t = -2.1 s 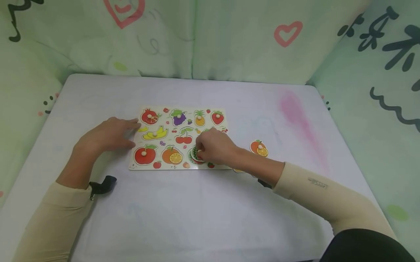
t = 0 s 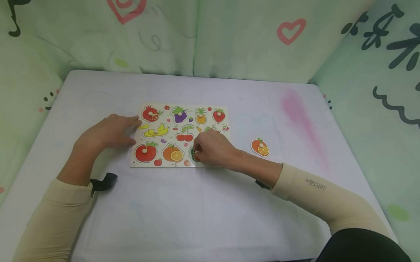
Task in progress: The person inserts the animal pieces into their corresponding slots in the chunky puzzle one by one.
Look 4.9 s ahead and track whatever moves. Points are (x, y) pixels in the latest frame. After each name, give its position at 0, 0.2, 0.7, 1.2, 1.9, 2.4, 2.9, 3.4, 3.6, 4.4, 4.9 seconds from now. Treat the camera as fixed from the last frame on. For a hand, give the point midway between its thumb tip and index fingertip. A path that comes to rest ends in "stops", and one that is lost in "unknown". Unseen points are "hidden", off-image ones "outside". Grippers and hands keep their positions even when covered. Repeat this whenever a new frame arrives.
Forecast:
orange fruit puzzle piece: (261, 147) (261, 147) (261, 147) (261, 147) (259, 147) (258, 147) (258, 146) (257, 146) (256, 146) (234, 144) (210, 144)
right hand: (201, 154) (200, 154) (199, 152) (214, 145) (244, 141) (263, 144) (264, 146) (263, 145) (262, 144) (240, 141) (217, 142)

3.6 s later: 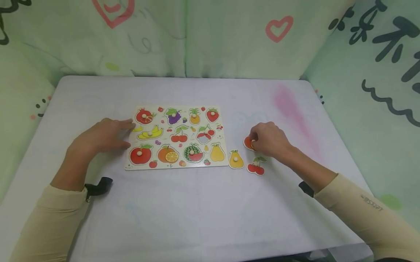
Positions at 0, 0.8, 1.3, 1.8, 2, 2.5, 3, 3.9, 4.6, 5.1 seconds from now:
orange fruit puzzle piece: (250, 143) (228, 142) (205, 143) (184, 146) (177, 148) (166, 154) stops
right hand: (256, 141) (234, 139) (212, 141) (194, 145) (188, 148) (176, 152) (171, 152) (170, 153) (170, 152) (185, 146)

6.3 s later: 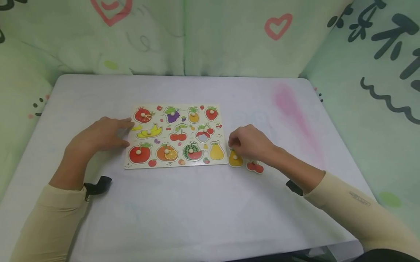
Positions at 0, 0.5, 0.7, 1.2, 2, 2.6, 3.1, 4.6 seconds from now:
yellow pear puzzle piece: (236, 159) (234, 160) (234, 160) (234, 159) (217, 153) stops
right hand: (237, 148) (239, 158) (239, 158) (240, 157) (223, 151) (220, 151) (220, 151) (246, 155)

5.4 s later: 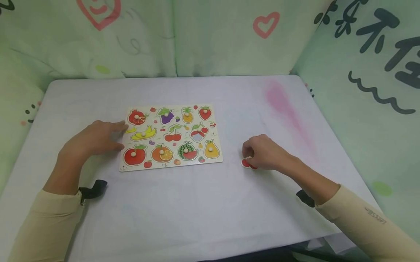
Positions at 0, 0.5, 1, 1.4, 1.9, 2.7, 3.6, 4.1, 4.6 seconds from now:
red cherries puzzle piece: (249, 162) (249, 162) (249, 162) (244, 158) (225, 149) (181, 137) (170, 136) stops
right hand: (252, 160) (254, 160) (254, 159) (248, 155) (228, 147) (186, 135) (174, 133) stops

